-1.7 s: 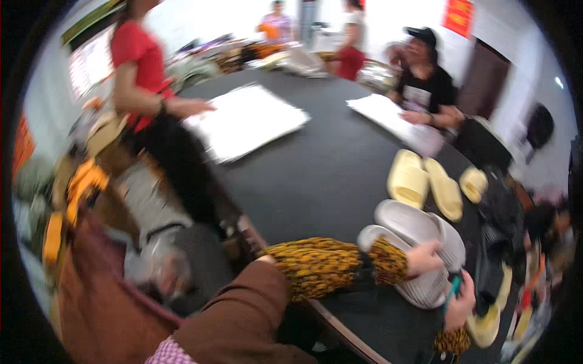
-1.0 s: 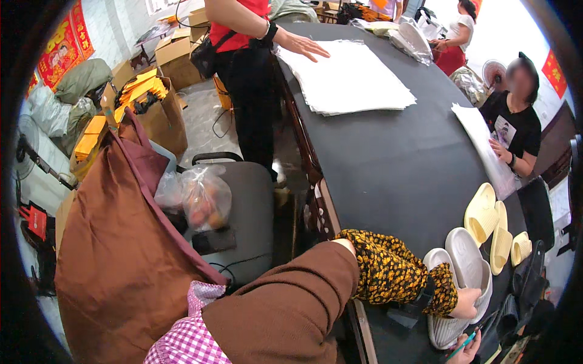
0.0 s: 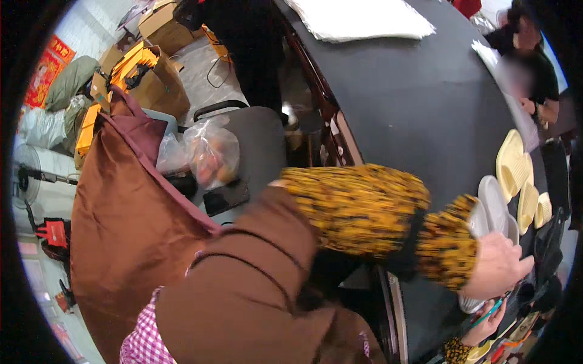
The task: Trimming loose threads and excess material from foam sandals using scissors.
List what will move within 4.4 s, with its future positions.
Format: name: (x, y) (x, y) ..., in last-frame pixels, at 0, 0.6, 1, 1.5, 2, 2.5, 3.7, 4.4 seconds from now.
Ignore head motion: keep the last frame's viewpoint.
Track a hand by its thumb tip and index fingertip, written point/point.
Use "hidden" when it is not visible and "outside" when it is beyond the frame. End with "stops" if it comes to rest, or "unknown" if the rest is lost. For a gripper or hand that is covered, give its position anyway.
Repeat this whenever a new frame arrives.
brown and maroon cloth: (132, 209) (133, 187) (127, 181) (118, 186) (110, 179) (105, 173) (108, 179) (114, 185)
left hand: (501, 284)/(511, 266) (204, 195)/(196, 190) (173, 216)/(163, 215) (155, 206)/(148, 207) (130, 164)/(124, 174) (118, 139)/(116, 154) (154, 170)/(144, 180) (189, 224)/(183, 225)

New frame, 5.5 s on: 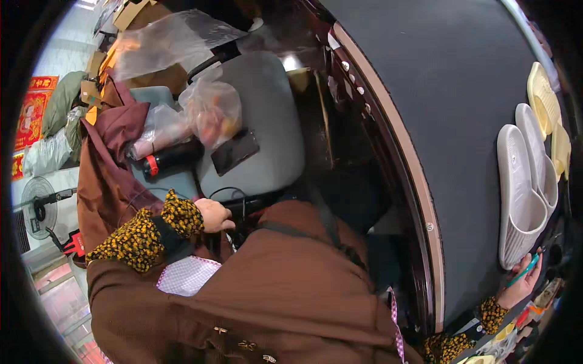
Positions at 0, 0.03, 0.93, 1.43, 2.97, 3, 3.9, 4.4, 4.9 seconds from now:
left hand: (232, 227)/(223, 216) (231, 227)/(222, 217) (191, 244)/(194, 246) (170, 196)/(183, 219) (328, 192)/(318, 191) (328, 189)/(319, 189) (181, 183)/(166, 192) (205, 219)/(198, 226) (178, 207)/(174, 215)

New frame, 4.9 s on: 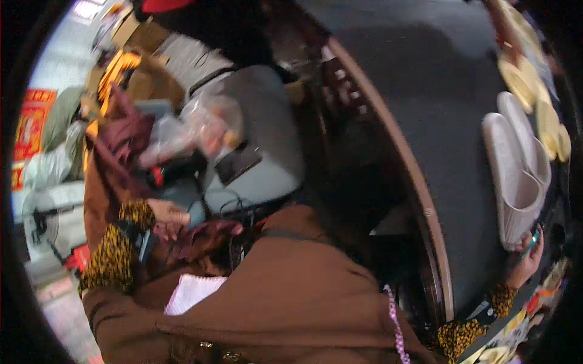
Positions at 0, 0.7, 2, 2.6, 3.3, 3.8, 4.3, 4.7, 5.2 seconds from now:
teal-handled scissors: (534, 239) (528, 226) (524, 224) (524, 225) (538, 232) (535, 245) (542, 252) (540, 258) (538, 267)
light gray foam sandal: (510, 182) (510, 182) (536, 176) (537, 186) (529, 191) (521, 182) (518, 184) (517, 177) (545, 120)
light gray foam sandal: (527, 141) (527, 141) (538, 118) (545, 128) (551, 157) (548, 160) (547, 170) (542, 183) (551, 186)
left hand: (183, 218)/(178, 226) (464, 196)/(473, 177) (543, 165)/(553, 146) (542, 176)/(555, 154) (530, 192)/(549, 183) (524, 194)/(542, 189) (522, 193)/(539, 195) (525, 178)/(545, 165) (536, 146)/(549, 153)
right hand: (528, 237)/(537, 226) (526, 223)/(536, 217) (517, 228)/(529, 220) (518, 228)/(529, 221) (532, 233)/(544, 230) (535, 239)/(545, 239) (545, 246)/(546, 241) (542, 252)/(542, 246) (543, 261)/(543, 253)

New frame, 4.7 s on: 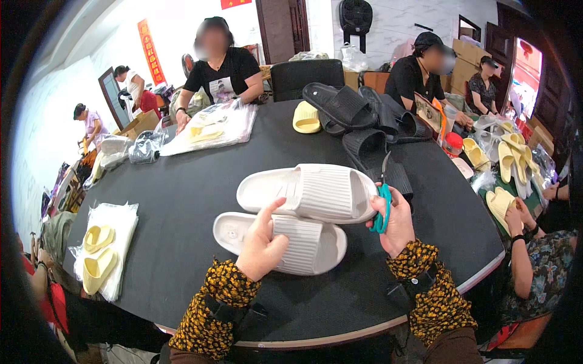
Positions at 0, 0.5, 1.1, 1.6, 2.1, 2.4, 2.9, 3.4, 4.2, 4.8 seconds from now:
teal-handled scissors: (383, 193) (393, 193) (405, 189) (408, 188) (394, 186) (388, 192) (384, 192) (383, 193) (380, 196) (377, 199)
light gray foam sandal: (282, 243) (238, 200) (230, 177) (252, 197) (248, 233) (246, 228) (252, 214) (258, 208) (257, 205) (254, 202)
light gray foam sandal: (310, 193) (316, 178) (330, 150) (327, 150) (317, 200) (319, 208) (317, 205) (319, 202) (313, 201) (308, 201)
left hand: (281, 238)/(282, 201) (255, 221)/(263, 205) (250, 215)/(249, 216) (253, 233)/(252, 234) (214, 237)/(221, 227) (206, 228)/(205, 220) (197, 208)/(200, 198) (206, 206)/(211, 193) (201, 200)/(219, 195) (209, 202)/(230, 198)
right hand: (373, 198)/(375, 186) (385, 191)/(383, 183) (400, 183)/(397, 177) (405, 182)/(403, 174) (388, 184)/(385, 176) (380, 195)/(379, 183) (378, 198)/(373, 186) (376, 201)/(373, 188) (375, 199)/(370, 191) (370, 200)/(367, 191)

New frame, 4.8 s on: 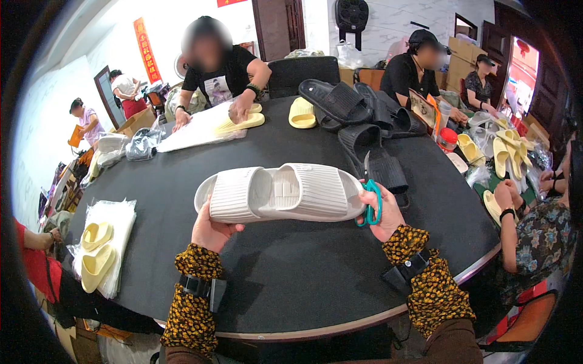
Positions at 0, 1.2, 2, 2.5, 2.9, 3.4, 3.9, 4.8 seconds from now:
teal-handled scissors: (371, 190) (346, 201) (362, 190) (366, 189) (367, 191) (364, 196) stops
light gray foam sandal: (251, 195) (239, 183) (245, 192) (240, 189) (241, 194) (244, 189) (242, 190) (239, 189)
light gray foam sandal: (303, 193) (293, 177) (302, 191) (301, 186) (302, 194) (303, 197) stops
left hand: (207, 195)/(227, 191) (191, 192)/(210, 180) (195, 194)/(216, 185) (194, 195)/(215, 185) (196, 194)/(217, 187) stops
right hand: (363, 191)/(361, 183) (338, 214)/(339, 199) (353, 199)/(355, 187) (359, 190)/(359, 184) (360, 192)/(358, 186) (355, 198)/(354, 189) (354, 200)/(352, 191) (350, 203)/(350, 193)

